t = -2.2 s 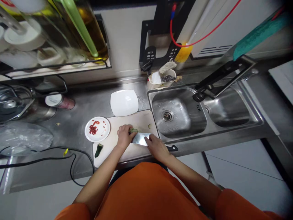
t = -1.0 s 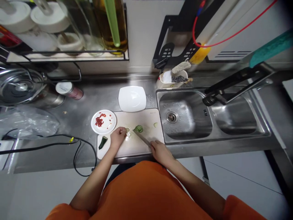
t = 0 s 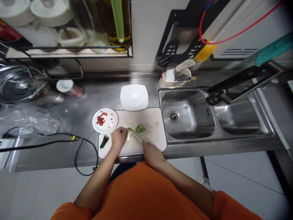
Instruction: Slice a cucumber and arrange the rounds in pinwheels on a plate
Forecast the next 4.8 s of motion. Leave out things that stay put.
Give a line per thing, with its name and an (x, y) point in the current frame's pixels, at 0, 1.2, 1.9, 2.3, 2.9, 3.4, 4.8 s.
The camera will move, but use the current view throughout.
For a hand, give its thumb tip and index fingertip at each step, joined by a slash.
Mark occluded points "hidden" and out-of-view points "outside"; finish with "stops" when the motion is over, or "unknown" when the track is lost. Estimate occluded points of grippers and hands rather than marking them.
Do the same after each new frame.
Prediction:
steel kitchen cleaver: (138, 139) (146, 143) (150, 143) (149, 142) (152, 143) (149, 142) (142, 139)
round cucumber slice: (129, 130) (123, 128) stops
left hand: (125, 130)/(127, 132) (122, 130)/(121, 126) (135, 131)/(136, 131) (134, 130)/(135, 130) (137, 126)/(138, 127) (132, 131)/(132, 131) (132, 133)/(132, 130)
right hand: (148, 148)/(144, 146) (159, 154)/(154, 153) (163, 155)/(158, 154) (162, 154)/(157, 152) (165, 155)/(161, 154) (162, 154)/(158, 153) (153, 149)/(148, 148)

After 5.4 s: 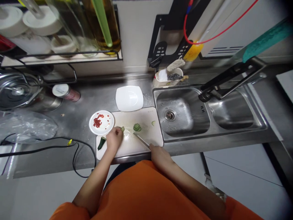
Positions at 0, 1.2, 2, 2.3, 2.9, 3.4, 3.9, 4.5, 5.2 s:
round cucumber slice: hidden (136, 127) (130, 132) stops
left hand: (121, 130)/(121, 130) (134, 126)/(135, 124) (129, 132)/(129, 129) (129, 133)/(127, 129) (129, 132)/(129, 131) (128, 131)/(130, 128) (129, 131)/(129, 127) (126, 132)/(127, 130) (126, 132)/(127, 130)
right hand: (156, 153)/(151, 151) (156, 152)/(151, 150) (156, 153)/(151, 151) (155, 152)/(151, 151) (155, 152)/(151, 150) (155, 152)/(152, 151) (156, 152)/(152, 151) (151, 150)/(146, 148) (148, 150)/(144, 148)

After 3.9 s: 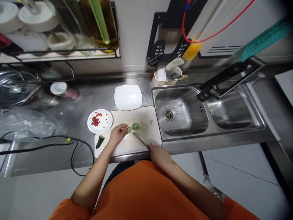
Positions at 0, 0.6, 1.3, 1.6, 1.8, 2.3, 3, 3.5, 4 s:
round cucumber slice: (129, 129) (129, 131) (128, 130) (129, 131) (124, 129) (120, 129) (116, 128) stops
round cucumber slice: hidden hidden hidden hidden hidden hidden (136, 126) (128, 130) (128, 130)
left hand: (128, 130)/(128, 126) (124, 131)/(126, 129) (124, 131)/(126, 129) (125, 131)/(126, 129) (121, 129)/(121, 128) (121, 127)/(121, 125) (134, 125)/(134, 125) (126, 130)/(127, 129) (125, 131)/(126, 133)
right hand: (154, 151)/(150, 150) (149, 149)/(144, 147) (146, 149)/(142, 147) (148, 156)/(145, 152) (152, 156)/(148, 153) (153, 154)/(149, 152) (155, 153)/(150, 152) (152, 151)/(149, 150) (147, 149)/(143, 147)

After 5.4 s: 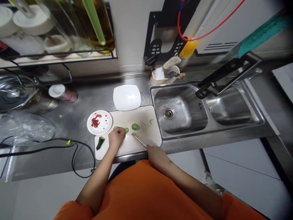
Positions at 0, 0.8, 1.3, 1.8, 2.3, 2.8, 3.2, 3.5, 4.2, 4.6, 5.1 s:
round cucumber slice: (126, 130) (116, 129) (116, 129) (116, 129) (116, 129) (116, 129) (116, 129) (116, 129) (116, 129) hidden hidden
round cucumber slice: hidden hidden (135, 127) (129, 130) (128, 131) (128, 130) (128, 131) (128, 131) (128, 131) (116, 129) (116, 129)
left hand: (123, 130)/(124, 132) (129, 127)/(129, 123) (133, 127)/(135, 126) (126, 130)/(127, 129) (124, 132)/(126, 131) (124, 132)/(126, 131) (125, 131)/(126, 132) (124, 131)/(126, 132) (125, 131)/(126, 130) (114, 130)/(114, 129) (130, 128)/(132, 123)
right hand: (151, 154)/(148, 152) (153, 153)/(149, 151) (153, 153)/(150, 151) (154, 152)/(150, 150) (149, 148)/(144, 147) (147, 148)/(143, 147) (146, 148)/(142, 147) (146, 149)/(142, 147) (148, 156)/(146, 152) (152, 152)/(147, 151) (152, 151)/(148, 150)

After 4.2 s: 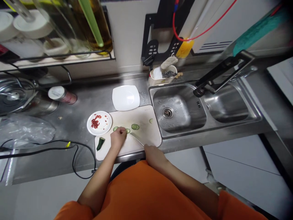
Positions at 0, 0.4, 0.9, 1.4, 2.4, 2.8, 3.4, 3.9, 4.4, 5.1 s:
steel kitchen cleaver: (139, 141) (140, 140) (140, 140) (141, 140) (136, 136) (135, 136) (134, 135) (139, 139) stops
round cucumber slice: (128, 131) (116, 129) (116, 129) (116, 129) hidden hidden hidden hidden hidden hidden
round cucumber slice: hidden hidden (134, 127) (134, 126) (127, 128) (126, 128) (126, 128) (124, 128) (116, 127) (115, 129)
left hand: (125, 131)/(126, 130) (114, 130)/(114, 129) (130, 128)/(131, 123) (132, 127)/(134, 126) (124, 130)/(125, 130) (124, 130)/(125, 131) (124, 130)/(125, 131) (122, 129)/(122, 130) (118, 129)/(118, 127) (137, 128)/(136, 127)
right hand: (148, 155)/(146, 151) (152, 150)/(148, 150) (152, 149)/(148, 149) (152, 149)/(148, 149) (147, 145)/(143, 144) (145, 145)/(141, 144) (144, 145)/(140, 144) (151, 149)/(147, 148) stops

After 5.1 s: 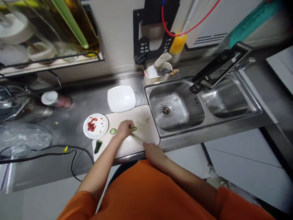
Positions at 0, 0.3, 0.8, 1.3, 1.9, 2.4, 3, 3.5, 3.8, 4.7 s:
steel kitchen cleaver: (138, 139) (137, 139) (137, 138) (137, 139) (133, 137) (133, 136) (135, 139) (137, 138) stops
round cucumber slice: (133, 128) (129, 128) (124, 130) (125, 130) (125, 130) (124, 130) (124, 130) (113, 130) stops
left hand: (134, 128)/(133, 128) (129, 127)/(129, 127) (124, 130)/(126, 124) (123, 130)/(125, 129) (121, 131)/(123, 130) (121, 131)/(123, 130) (121, 131)/(123, 130) (110, 132)/(111, 130) (123, 129)/(123, 126) (130, 129)/(130, 128)
right hand: (149, 148)/(145, 148) (149, 148)/(145, 148) (150, 148)/(145, 147) (150, 148)/(145, 147) (144, 147)/(140, 145) (143, 146)/(139, 145) (146, 149)/(142, 148) (149, 148)/(145, 148) stops

